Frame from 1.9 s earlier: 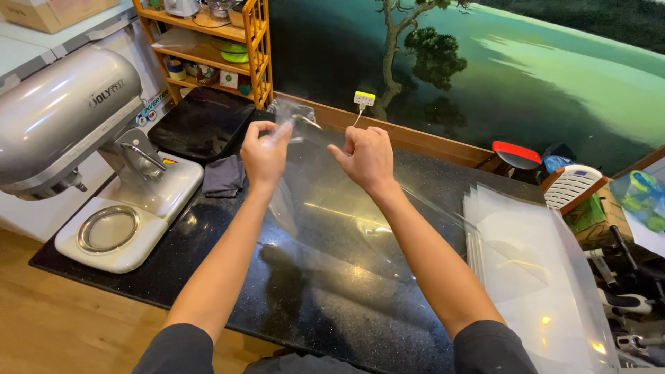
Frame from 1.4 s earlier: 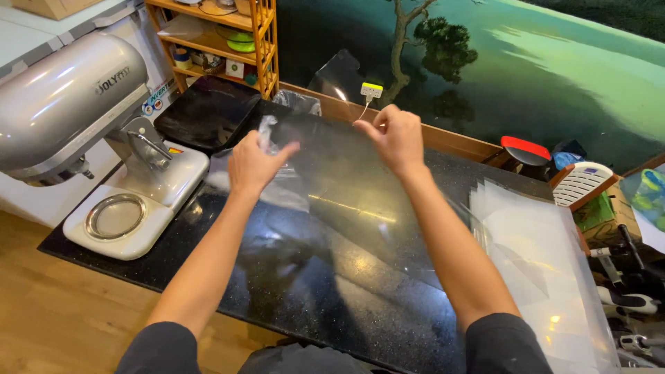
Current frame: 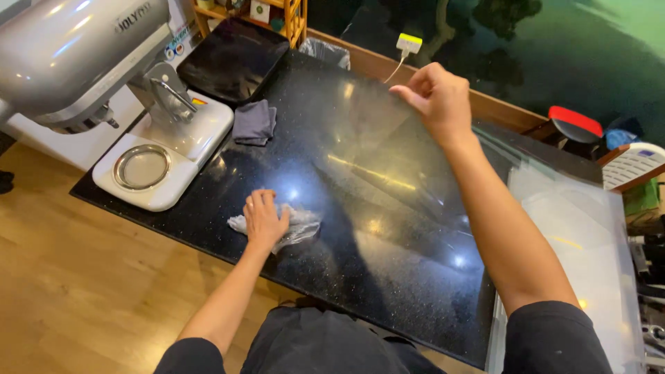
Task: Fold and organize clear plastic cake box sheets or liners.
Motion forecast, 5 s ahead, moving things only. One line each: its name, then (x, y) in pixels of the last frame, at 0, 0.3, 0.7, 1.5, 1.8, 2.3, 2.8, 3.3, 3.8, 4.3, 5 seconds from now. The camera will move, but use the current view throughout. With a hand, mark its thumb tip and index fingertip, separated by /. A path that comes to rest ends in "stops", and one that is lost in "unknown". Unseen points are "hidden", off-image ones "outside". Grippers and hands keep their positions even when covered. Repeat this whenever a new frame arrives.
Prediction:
clear plastic cake box sheet: (400, 177) (392, 181) (384, 169) (424, 181) (424, 181) (424, 181) (423, 175) (408, 166) (409, 174) (425, 186) (419, 202)
thin crinkly plastic film: (283, 226) (276, 244) (288, 189) (416, 202) (450, 211) (497, 198) (573, 177) outside hidden hidden hidden
left hand: (286, 208)/(272, 195) (285, 236)/(269, 215) (279, 189)/(278, 177) (415, 208)/(414, 187) (429, 213)/(446, 194) (457, 205)/(468, 184) (420, 167)/(422, 147) (418, 153)/(409, 138) (415, 129)/(390, 107) (388, 140)/(373, 156) (394, 186)/(370, 176)
right hand: (393, 89)/(417, 85) (355, 124)/(374, 113) (352, 159)/(370, 119) (456, 187)/(417, 205) (496, 193)/(463, 211) (457, 190)/(427, 181) (596, 180)/(571, 171) outside (502, 190)/(522, 192) (445, 171)/(479, 177) (446, 154)/(484, 126)

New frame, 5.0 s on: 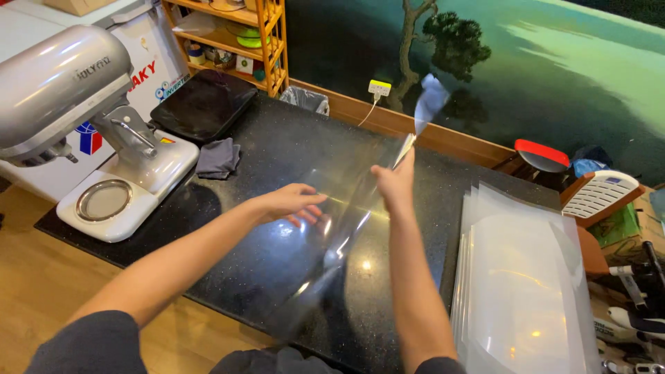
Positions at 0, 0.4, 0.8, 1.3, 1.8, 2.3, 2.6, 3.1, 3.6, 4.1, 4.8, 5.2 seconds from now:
clear plastic cake box sheet: (359, 213) (380, 199) (364, 191) (356, 181) (331, 174) (320, 174) (320, 176) (323, 174) (317, 174) (313, 178) stops
left hand: (323, 195)/(311, 190) (352, 186)/(346, 188) (343, 191)/(339, 191) (331, 178)/(329, 180) (351, 204)/(350, 206) (358, 216)/(366, 214) (358, 217)/(366, 213) (348, 219)/(363, 211) (345, 217)/(354, 215) (336, 220)/(346, 225) (341, 229)/(347, 231) (338, 223)/(349, 226)
right hand: (374, 165)/(411, 140) (385, 137)/(394, 99) (377, 177)/(390, 144) (394, 278)/(401, 228) (380, 214)/(386, 208) (355, 214)/(357, 206) (351, 215)/(352, 207) (347, 217)/(348, 204) (338, 218)/(339, 197) (336, 224)/(336, 212) (334, 236)/(339, 218) (335, 226)/(338, 215)

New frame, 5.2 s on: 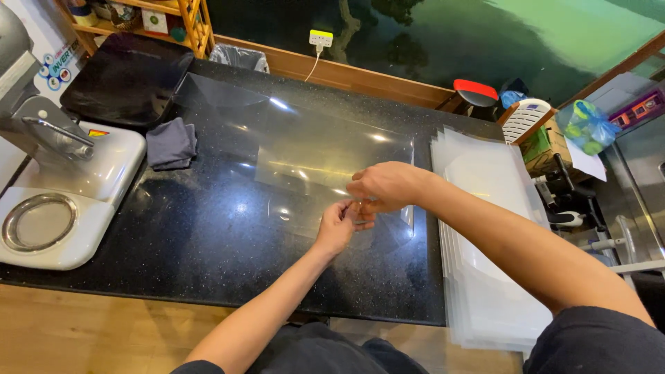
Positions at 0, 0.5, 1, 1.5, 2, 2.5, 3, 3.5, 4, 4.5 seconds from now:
clear plastic cake box sheet: (317, 164) (316, 161) (334, 160) (340, 169) (350, 173) (367, 179) (373, 183) (372, 174) (382, 175) (380, 182)
left hand: (356, 204)/(366, 204) (360, 198)/(364, 200) (383, 200)/(385, 195) (312, 227)/(312, 218) (193, 119)/(190, 96) (309, 183)/(308, 174) (320, 183)/(324, 171) (321, 182)/(328, 168) (329, 190)/(338, 167) (325, 199)/(337, 188)
right hand: (366, 210)/(366, 198) (370, 201)/(384, 187) (312, 219)/(294, 225) (318, 181)/(311, 174) (321, 183)/(315, 173) (325, 182)/(321, 172) (323, 174)/(320, 172) (323, 173)/(317, 168) (333, 181)/(327, 169) (338, 195)/(325, 195)

